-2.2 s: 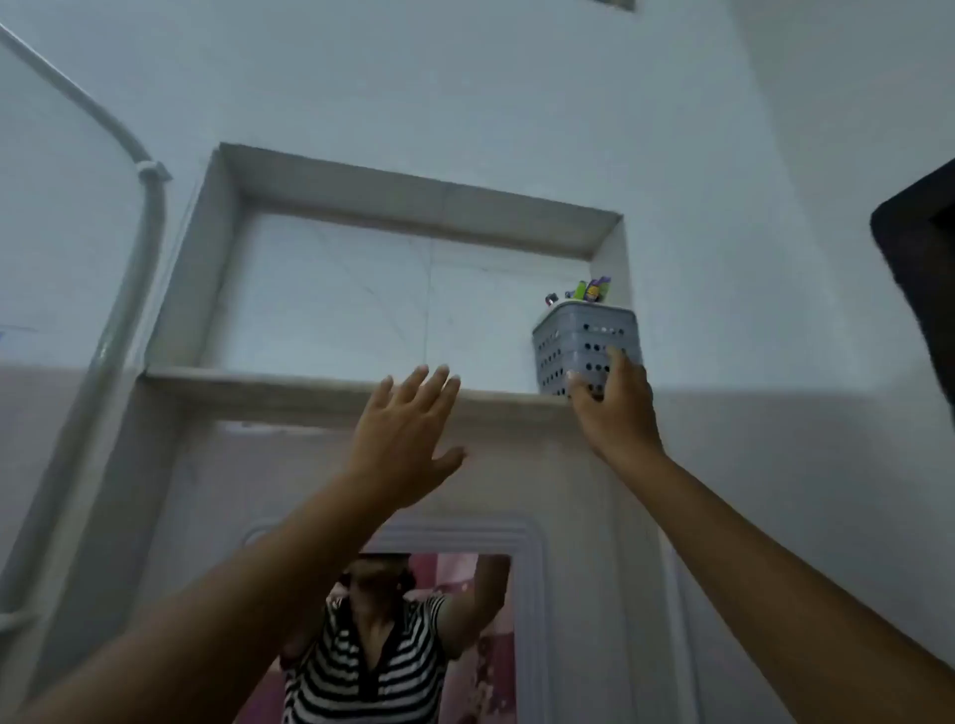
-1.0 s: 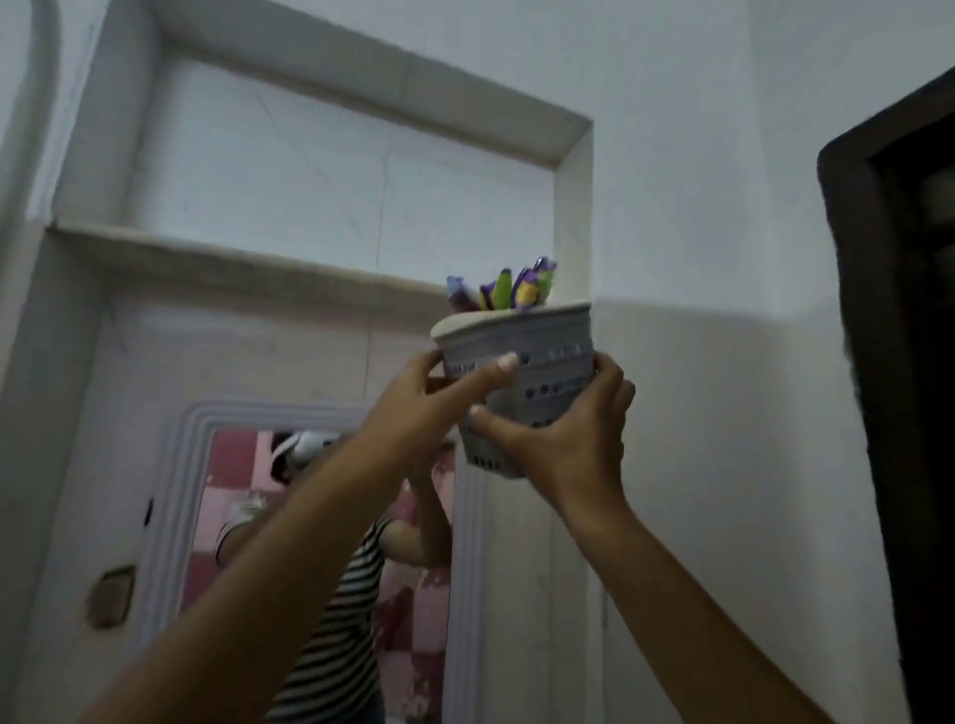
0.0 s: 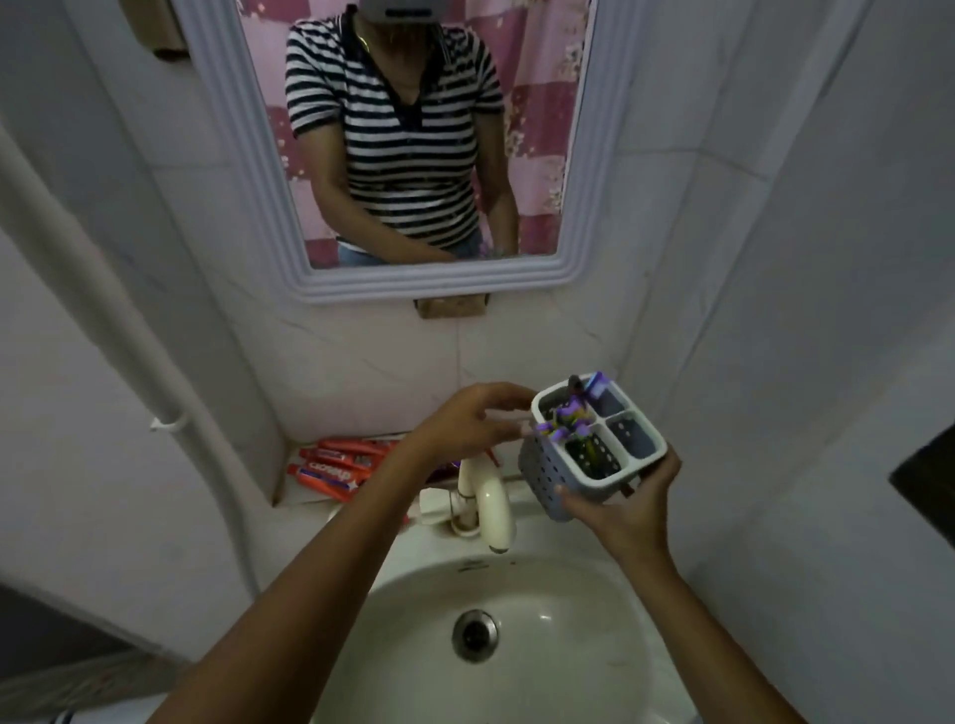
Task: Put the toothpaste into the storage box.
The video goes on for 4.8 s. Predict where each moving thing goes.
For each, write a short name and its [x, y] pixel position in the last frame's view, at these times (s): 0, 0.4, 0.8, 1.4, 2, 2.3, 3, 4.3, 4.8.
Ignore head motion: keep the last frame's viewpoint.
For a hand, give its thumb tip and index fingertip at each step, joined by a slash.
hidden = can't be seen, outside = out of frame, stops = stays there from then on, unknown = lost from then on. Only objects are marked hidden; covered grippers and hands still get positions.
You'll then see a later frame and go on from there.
gray perforated storage box: [591, 451] [575, 492] [573, 493] [571, 494] [572, 495] [569, 494] [569, 492] [567, 500] [565, 501]
dark red and purple toothpaste tube: hidden [462, 455] [459, 458] [450, 396] [592, 415] [577, 446] [580, 446] [595, 448] [589, 446]
slim orange-red toothpaste tube: hidden [464, 426] [464, 426] [464, 426] [464, 426] [465, 427] [468, 428] [592, 439] [586, 441]
left hand: [527, 430]/[536, 397] [427, 461]/[434, 443] [449, 480]/[439, 460] [470, 425]/[457, 408] [605, 435]/[595, 407] [566, 409]/[550, 401] [467, 452]/[460, 430] [594, 434]/[586, 424] [588, 439]/[575, 427]
right hand: [559, 494]/[632, 439] [522, 538]/[603, 490] [521, 534]/[590, 490] [521, 530]/[599, 496] [520, 532]/[598, 493] [521, 533]/[596, 494] [523, 527]/[597, 498] [519, 540]/[597, 494] [518, 545]/[593, 495]

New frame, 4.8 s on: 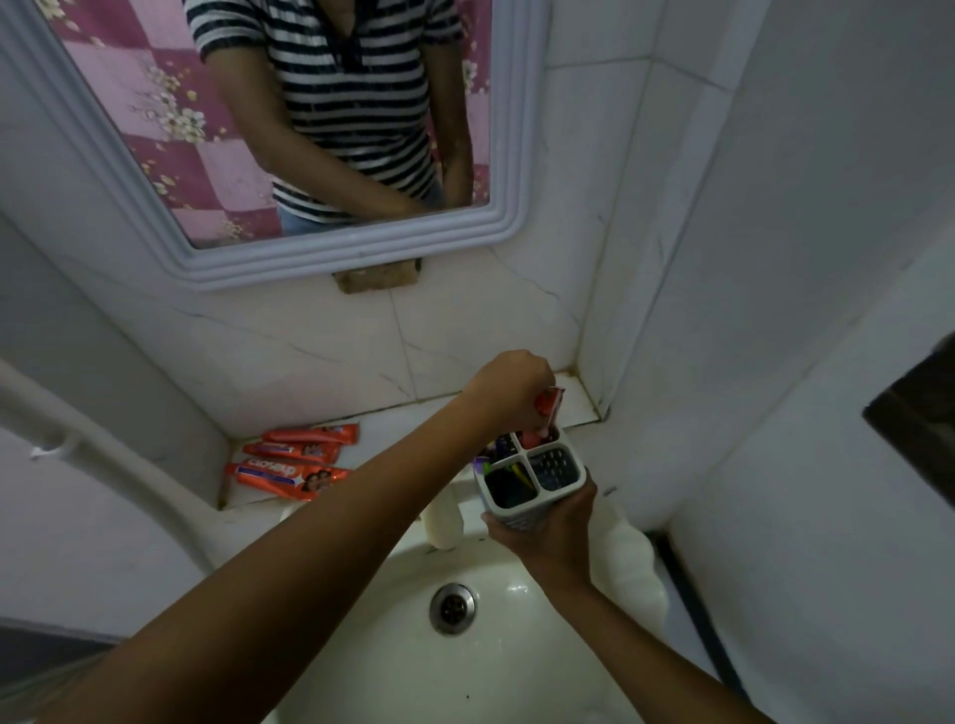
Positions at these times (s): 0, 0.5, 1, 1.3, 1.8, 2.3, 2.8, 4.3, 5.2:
dark red and purple toothpaste tube: [551, 413] [544, 415] [533, 403] stops
large red Closeup toothpaste tube: [281, 478] [281, 478] [281, 478] [301, 483] [364, 452] [466, 401] [507, 480] stops
small shiny red toothpaste tube: [328, 527] [328, 527] [328, 527] [328, 527] [328, 527] [328, 527] [328, 527] [507, 467] hidden
left hand: [545, 412]/[531, 399] [545, 402]/[532, 381] [407, 388]/[417, 371] [266, 502]/[290, 478] [313, 455]/[322, 461] [470, 415]/[466, 407] [444, 423]/[447, 414] [509, 446]/[525, 440] [326, 444]/[323, 435]

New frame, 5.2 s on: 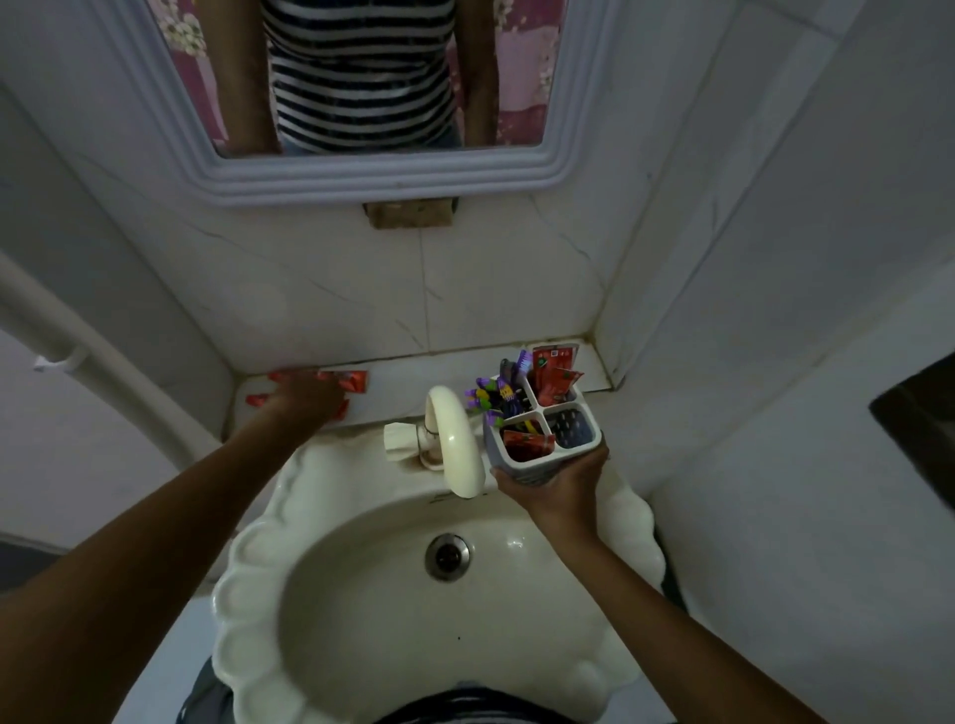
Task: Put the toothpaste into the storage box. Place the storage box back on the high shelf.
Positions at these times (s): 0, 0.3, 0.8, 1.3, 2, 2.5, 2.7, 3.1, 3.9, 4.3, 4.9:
small red Closeup toothpaste tube: [295, 402] [348, 398] [589, 380] [564, 427] [560, 433] [568, 436] [572, 438] hidden hidden hidden hidden
slim red toothpaste tube: [331, 381] [331, 381] [331, 381] [301, 372] [433, 341] [621, 359] [644, 375] [588, 426] hidden hidden hidden
left hand: [337, 387]/[333, 378] [374, 353]/[369, 379] [592, 367]/[576, 348] [380, 362]/[389, 339] [438, 345]/[427, 340] [605, 358]/[606, 347] [621, 362]/[623, 350] [581, 396]/[585, 384] unknown
right hand: [490, 477]/[570, 425] [490, 475]/[572, 423] [485, 474]/[569, 424] [492, 470]/[571, 431] [483, 480]/[568, 430] [485, 478]/[569, 428] [487, 479]/[573, 429] [492, 477]/[548, 423] unknown

